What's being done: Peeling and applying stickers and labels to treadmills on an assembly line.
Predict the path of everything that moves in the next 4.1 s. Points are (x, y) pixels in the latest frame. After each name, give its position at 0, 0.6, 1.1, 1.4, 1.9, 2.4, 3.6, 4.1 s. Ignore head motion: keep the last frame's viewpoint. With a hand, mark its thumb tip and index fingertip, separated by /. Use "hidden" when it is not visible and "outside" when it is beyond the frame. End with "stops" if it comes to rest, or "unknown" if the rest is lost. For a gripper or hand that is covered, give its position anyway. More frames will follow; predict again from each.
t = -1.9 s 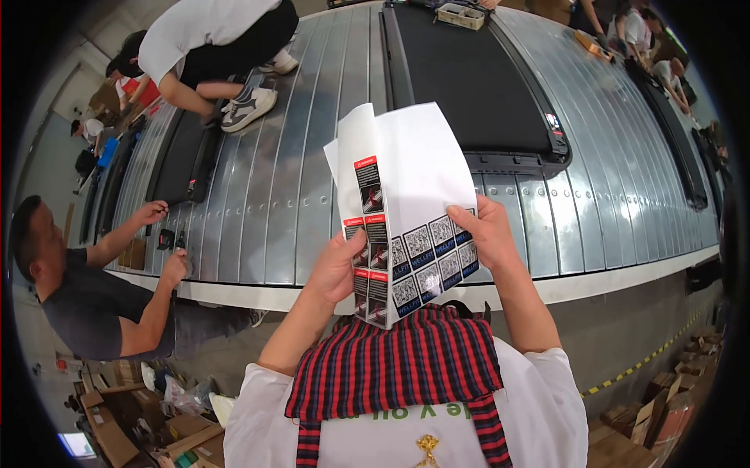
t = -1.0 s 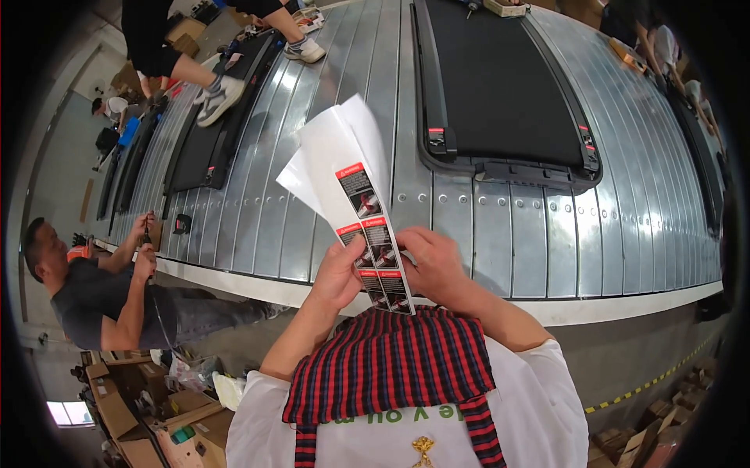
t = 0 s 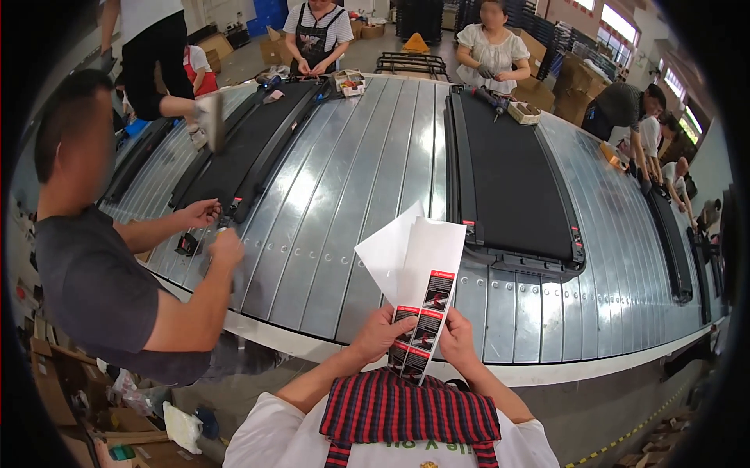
white sticker backing sheets: (416, 281) (421, 274) (459, 282) (480, 277) (438, 285) (449, 258) (425, 303) (440, 267)
blue QR code sticker: hidden hidden hidden hidden hidden hidden (488, 220) (464, 218)
red and black warning sticker: (438, 290) (407, 267) (454, 301) (474, 325) (471, 289) (467, 260) (427, 300) (452, 263)
left hand: (414, 317)/(419, 311) (401, 306)/(417, 299) (460, 328)/(470, 320) (478, 338)/(482, 322) (456, 334)/(459, 318) (448, 282)/(445, 273) (415, 279)/(415, 279) (435, 249)/(438, 252)
right hand: (433, 320)/(429, 311) (423, 344)/(426, 327) (489, 344)/(499, 333) (515, 344)/(524, 333) (492, 332)/(495, 324) (496, 275)/(496, 271) (496, 222)/(496, 226) (471, 219)/(471, 221)

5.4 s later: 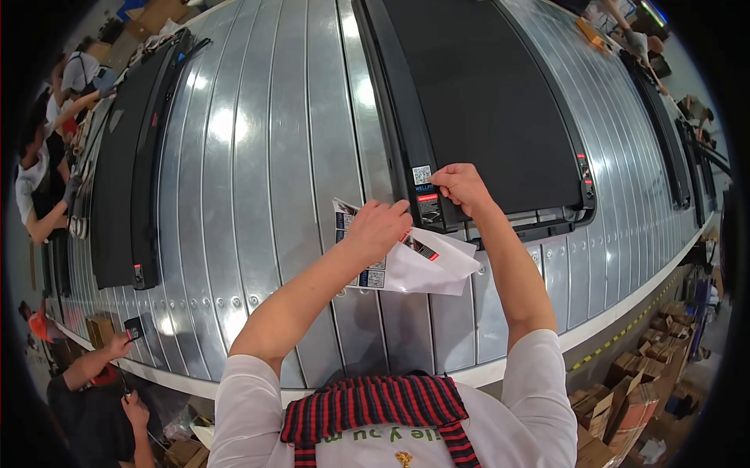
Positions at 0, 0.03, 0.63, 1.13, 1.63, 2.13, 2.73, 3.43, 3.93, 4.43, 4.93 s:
white sticker backing sheets: (404, 260) (404, 260) (402, 260) (407, 258) (401, 261) (367, 313) (265, 293) (203, 355) (173, 351) (172, 377) (198, 396)
red and black warning sticker: (421, 248) (420, 248) (422, 248) (422, 251) (422, 251) (355, 273) (258, 303) (214, 356) (195, 373) hidden hidden
left hand: (392, 231)/(397, 228) (391, 231)/(396, 227) (393, 228)/(397, 226) (402, 224)/(404, 223) (401, 224)/(401, 224) (339, 289)/(338, 283) (250, 339)/(250, 325) (227, 380)/(223, 357) (171, 357)/(180, 343) (171, 386)/(187, 375) (196, 403)/(212, 391)
right hand: (433, 179)/(434, 183) (434, 179)/(434, 183) (433, 179)/(436, 182) (434, 179)/(433, 183) (435, 181)/(435, 182) (421, 200)/(424, 190) (337, 294)/(329, 285) (224, 384)/(222, 368) (197, 380)/(194, 374) (191, 391)/(191, 383) (221, 403)/(219, 398)

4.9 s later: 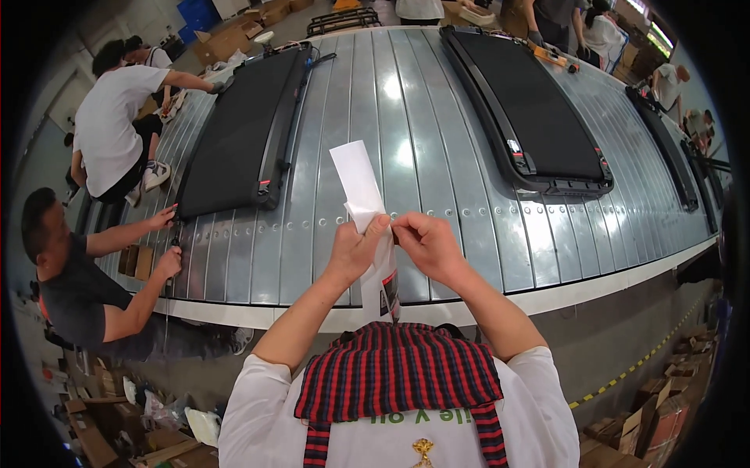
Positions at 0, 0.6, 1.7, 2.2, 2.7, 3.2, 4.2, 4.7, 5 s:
white sticker backing sheets: (370, 228) (360, 239) (338, 215) (362, 226) (352, 276) (286, 359) (219, 277) (230, 252) (238, 224)
red and black warning sticker: hidden hidden hidden (393, 160) (398, 174) (229, 335) (181, 251) (249, 188) (270, 174)
left hand: (384, 216)/(384, 229) (366, 227)/(371, 240) (330, 225)/(331, 226) (334, 249)/(338, 239) (335, 277)/(333, 262) (272, 363)/(271, 351) (220, 288)/(225, 276) (225, 243)/(231, 236) (234, 216)/(237, 217)
right hand: (400, 231)/(398, 228) (382, 241)/(385, 240) (342, 247)/(333, 240) (403, 220)/(406, 191) (399, 244)/(406, 195) (287, 337)/(251, 335) (224, 275)/(202, 255) (268, 197)/(277, 195) (286, 174)/(289, 177)

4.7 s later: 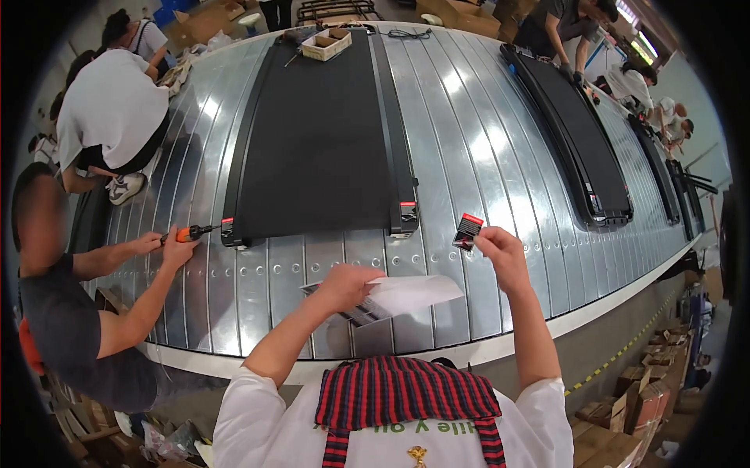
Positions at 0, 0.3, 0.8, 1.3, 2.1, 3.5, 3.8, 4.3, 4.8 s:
white sticker backing sheets: (387, 298) (379, 258) (378, 243) (379, 245) (377, 244) (319, 248) (259, 278) (170, 283) (162, 285)
red and black warning sticker: (468, 232) (426, 199) (407, 192) (407, 191) (407, 187) (416, 183) stops
left hand: (372, 286)/(385, 278) (372, 247)/(372, 248) (381, 222)/(384, 222) (382, 223)/(384, 222) (384, 219)/(386, 220) (293, 246)/(305, 235) (235, 299)/(246, 276) (177, 311)/(185, 283) (179, 308)/(185, 286)
right hand: (477, 242)/(479, 238) (434, 199)/(433, 201) (412, 193)/(414, 197) (412, 193)/(414, 196) (414, 192)/(415, 195) (358, 267)/(358, 252) (302, 283)/(308, 267) (202, 332)/(202, 317) (178, 324)/(178, 318)

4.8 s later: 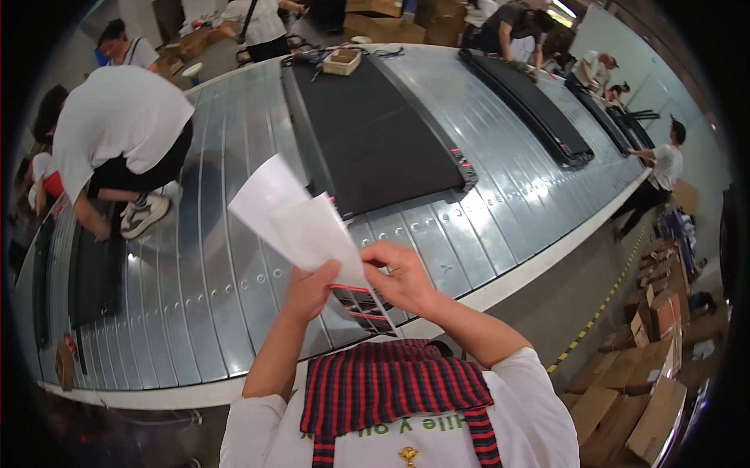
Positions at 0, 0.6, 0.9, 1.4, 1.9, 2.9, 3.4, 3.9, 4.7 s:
white sticker backing sheets: (316, 240) (317, 240) (329, 253) (336, 248) (341, 249) (334, 270) (320, 255) (319, 252) (321, 243)
blue QR code sticker: hidden hidden (361, 240) (327, 274) (335, 232) (344, 186) (326, 189) stops
left hand: (337, 264)/(335, 242) (318, 261)/(313, 238) (324, 248)/(326, 247) (353, 262)/(353, 252) (343, 258)/(338, 262) (322, 257)/(323, 253) (318, 243)/(324, 240) (315, 239)/(322, 236) (318, 230)/(320, 228)
right hand: (361, 267)/(359, 261) (364, 247)/(360, 252) (369, 234)/(375, 229) (352, 261)/(347, 253) (361, 289)/(359, 285) (353, 190)/(356, 192) (337, 192)/(338, 195) stops

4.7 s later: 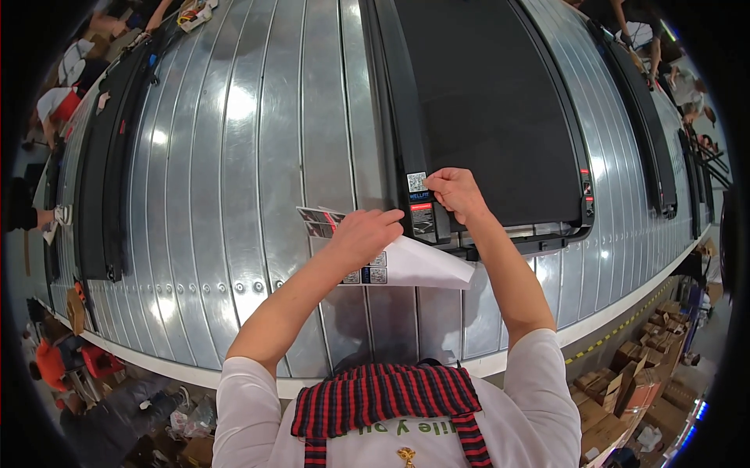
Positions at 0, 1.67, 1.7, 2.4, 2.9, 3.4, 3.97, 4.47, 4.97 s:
white sticker backing sheets: (387, 260) (387, 265) (386, 265) (390, 257) (374, 318) (282, 312) (262, 403) (270, 439) (315, 439)
left hand: (387, 237)/(390, 234) (377, 239)/(376, 237) (377, 239)/(375, 237) (389, 229)/(390, 226) (328, 302)/(332, 297) (253, 345)/(257, 321) (242, 411)/(244, 390) (275, 433)/(270, 412) (268, 426)/(264, 418)
right hand: (425, 181)/(427, 185) (424, 180)/(425, 183) (424, 180)/(425, 183) (422, 178)/(426, 181) (406, 205)/(409, 192) (378, 277)/(343, 270) (290, 413)/(294, 393) (274, 456)/(274, 452) (338, 436)/(354, 429)

